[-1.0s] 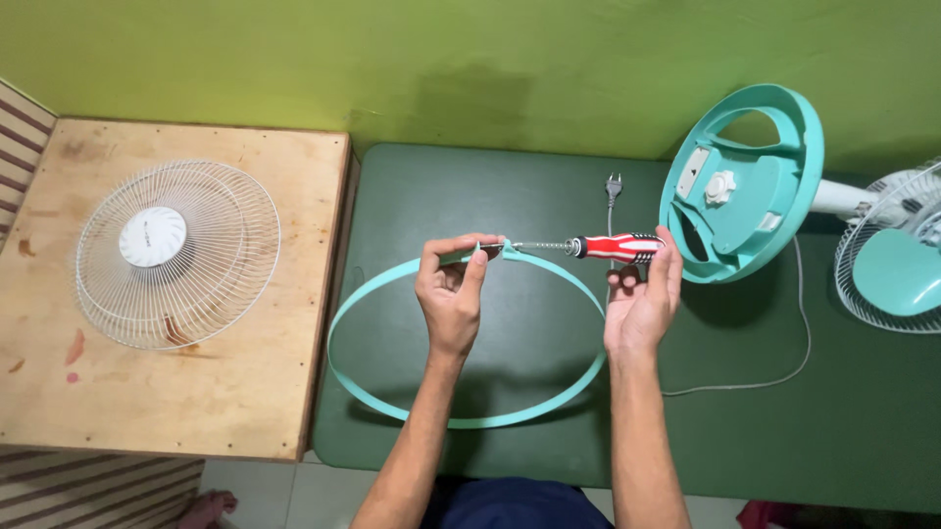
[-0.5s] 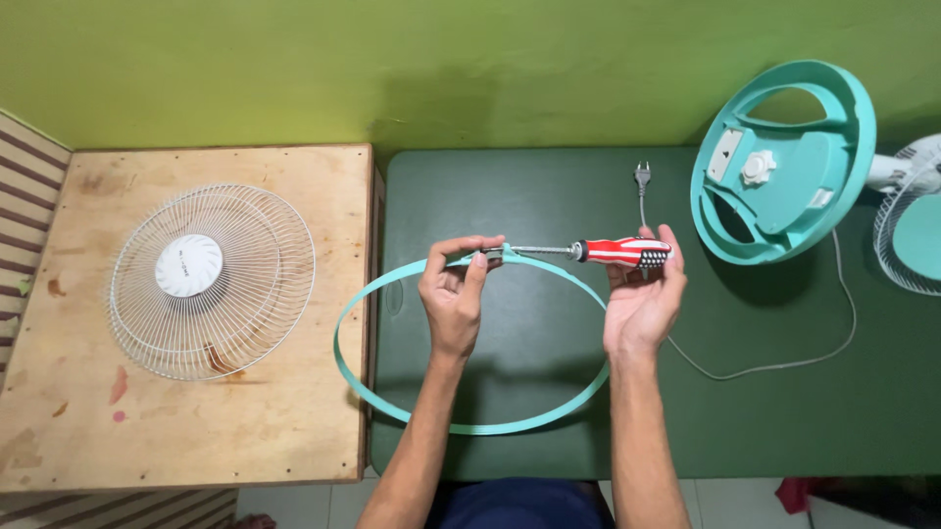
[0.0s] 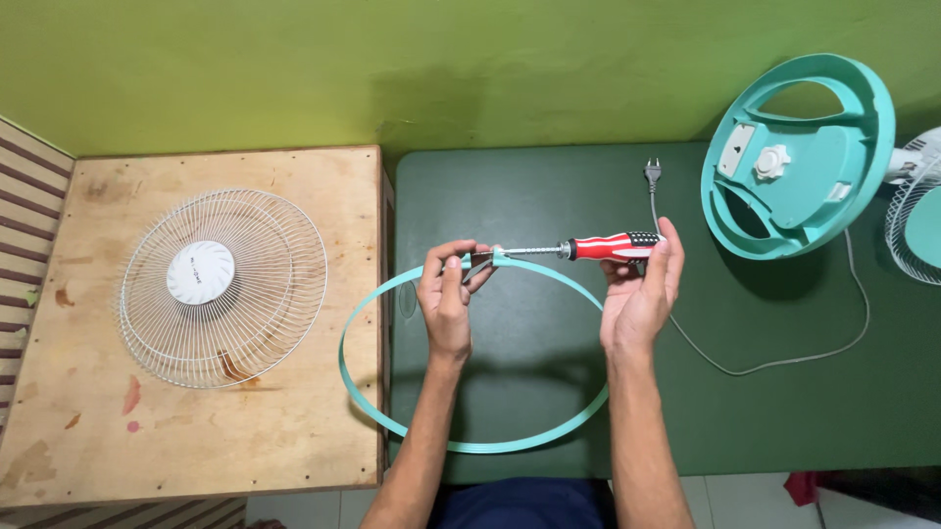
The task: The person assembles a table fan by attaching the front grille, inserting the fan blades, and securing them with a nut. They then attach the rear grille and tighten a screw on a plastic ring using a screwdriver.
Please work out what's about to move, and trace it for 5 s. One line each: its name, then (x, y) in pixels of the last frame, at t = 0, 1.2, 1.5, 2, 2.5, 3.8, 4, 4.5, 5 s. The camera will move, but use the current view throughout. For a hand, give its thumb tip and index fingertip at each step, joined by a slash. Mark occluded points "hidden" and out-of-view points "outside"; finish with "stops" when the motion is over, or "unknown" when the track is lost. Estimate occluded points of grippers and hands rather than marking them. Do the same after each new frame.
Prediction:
teal plastic fan ring: (475, 354) (449, 345) (450, 341) (458, 338) (461, 340) (456, 340) (462, 339) (459, 342) (451, 350)
flag-patterned screwdriver: (591, 248) (564, 242) (561, 240) (558, 240) (559, 236) (568, 235) (569, 231) (573, 235) (573, 240)
small metal screw: (484, 253) (461, 244) (459, 240) (460, 239) (463, 237) (464, 237) (465, 235) (470, 239) (469, 247)
left hand: (455, 257)/(471, 244) (444, 245)/(454, 231) (437, 243)/(452, 229) (432, 244)/(452, 222) (444, 242)/(457, 221) (406, 258)/(436, 211) (405, 255)/(438, 210) (426, 253)/(439, 211) (441, 249)/(437, 211)
right hand: (670, 248)/(666, 221) (636, 235)/(630, 212) (634, 233)/(628, 206) (623, 246)/(620, 213) (625, 238)/(627, 210) (639, 228)/(634, 207) (639, 229)/(636, 205) (652, 230)/(636, 207) (645, 236)/(642, 209)

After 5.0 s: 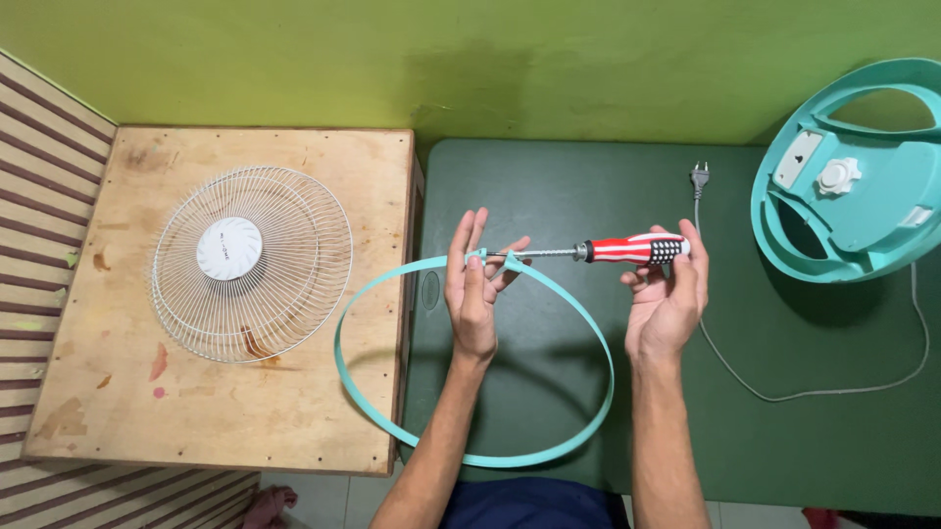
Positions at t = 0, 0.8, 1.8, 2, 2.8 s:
flag-patterned screwdriver: (609, 250) (613, 254) (610, 255) (613, 257) (620, 265)
small metal screw: (498, 254) (506, 253) (510, 252) (514, 254) (521, 258)
left hand: (470, 256)/(466, 212) (450, 269)/(453, 209) (489, 255)/(486, 214) (491, 255)/(491, 217) (503, 258)/(511, 226)
right hand: (689, 253)/(687, 223) (695, 259)/(683, 226) (689, 261)/(679, 229) (694, 256)/(685, 229) (698, 275)/(691, 243)

